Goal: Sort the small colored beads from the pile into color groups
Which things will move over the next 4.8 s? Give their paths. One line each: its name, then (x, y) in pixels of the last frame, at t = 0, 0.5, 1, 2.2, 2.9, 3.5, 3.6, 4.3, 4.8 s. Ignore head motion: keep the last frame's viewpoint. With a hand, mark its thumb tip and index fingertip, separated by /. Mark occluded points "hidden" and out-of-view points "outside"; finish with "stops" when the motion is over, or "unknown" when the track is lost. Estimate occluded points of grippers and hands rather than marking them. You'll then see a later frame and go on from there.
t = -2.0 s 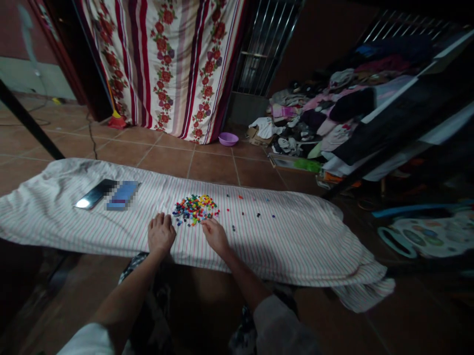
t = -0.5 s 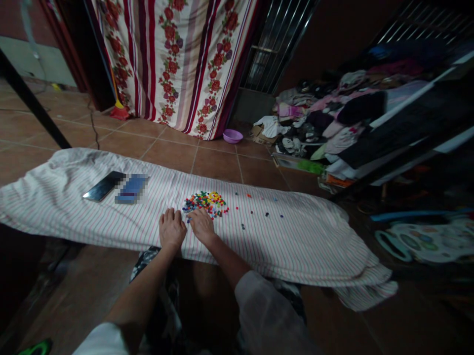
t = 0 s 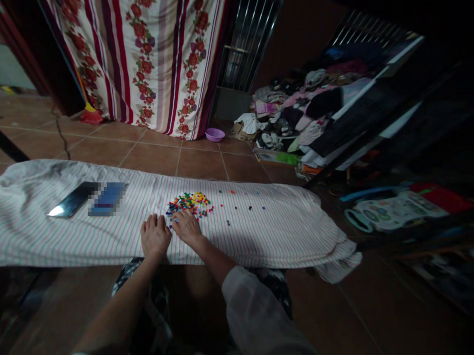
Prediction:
light blue bead: hidden (213, 213) (250, 219) (253, 224) stops
right hand: (174, 221)/(172, 220) (216, 220)/(212, 215) (252, 226)/(247, 221) (258, 229)/(252, 224) (214, 228)/(207, 225) (183, 221)/(178, 219) (182, 218)/(177, 218) (175, 208)/(170, 205) (171, 205)/(172, 207)

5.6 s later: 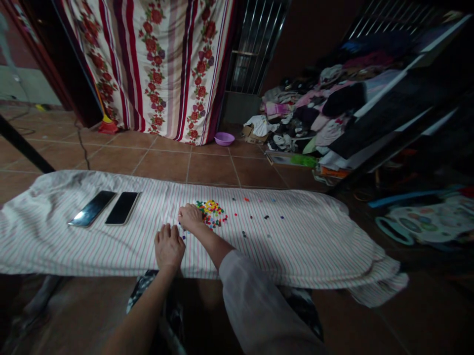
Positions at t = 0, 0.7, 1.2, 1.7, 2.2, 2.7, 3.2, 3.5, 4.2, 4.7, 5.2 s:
white bead: (180, 210) (244, 217) (281, 235) (281, 237) stops
pale cream bead: hidden hidden hidden hidden hidden hidden hidden hidden (191, 210) (231, 215) (294, 232)
right hand: (182, 215)/(180, 216) (243, 223)/(241, 221) (285, 239)/(280, 238) (285, 238)/(280, 236) (288, 239)/(283, 235) (258, 226)/(252, 223) (199, 216)/(194, 216) (191, 213)/(188, 216) (192, 211)/(190, 211) (232, 220)/(229, 215) (297, 235)/(291, 231)

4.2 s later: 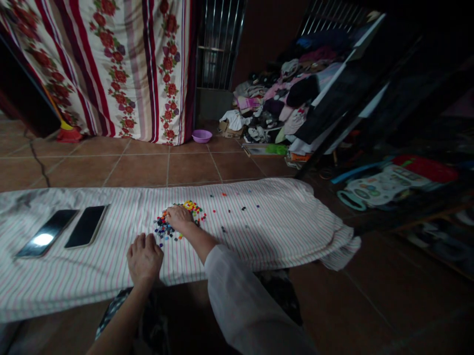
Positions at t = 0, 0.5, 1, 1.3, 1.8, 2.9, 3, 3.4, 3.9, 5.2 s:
pale cream bead: (167, 214) (209, 212) (271, 218) (279, 220) (272, 220) (271, 220) (270, 219) hidden hidden hidden
right hand: (168, 215)/(167, 215) (210, 216)/(206, 212) (270, 220)/(265, 217) (278, 223)/(274, 220) (272, 223)/(266, 220) (272, 225)/(264, 221) (273, 225)/(265, 219) (278, 229)/(272, 221) (237, 243)/(229, 233) (240, 227)/(234, 221)

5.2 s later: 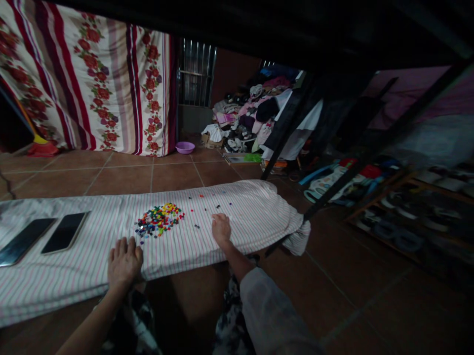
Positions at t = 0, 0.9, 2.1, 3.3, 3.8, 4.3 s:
left hand: (136, 249)/(131, 239) (134, 246)/(133, 238) (132, 238)/(131, 238) stops
right hand: (215, 222)/(210, 217) (216, 222)/(209, 217) (159, 214)/(156, 216) (160, 221)/(156, 220) (162, 213)/(158, 214) (164, 215)/(162, 212)

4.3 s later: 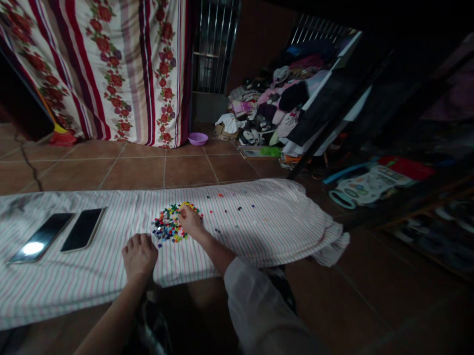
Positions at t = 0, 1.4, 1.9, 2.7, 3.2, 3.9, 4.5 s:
green bead: (180, 209) (274, 219) stops
right hand: (181, 216)/(179, 213) (278, 222)/(272, 218) (279, 222)/(273, 218) (205, 218)/(199, 220) (185, 219)/(181, 220) (179, 220)/(174, 220) (180, 222)/(177, 223)

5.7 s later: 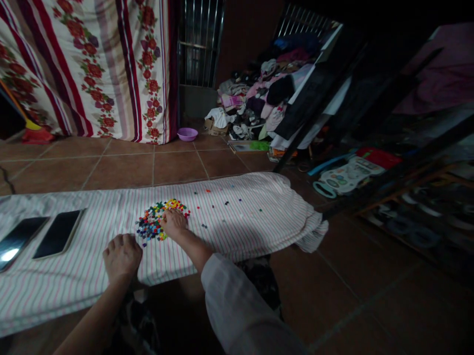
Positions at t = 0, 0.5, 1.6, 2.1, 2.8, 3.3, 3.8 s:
yellow bead: hidden hidden (180, 220) (240, 205) (251, 196) stops
right hand: (164, 219)/(163, 219) (161, 221)/(157, 220) (183, 222)/(179, 220) (242, 207)/(238, 205) (254, 198)/(250, 198) stops

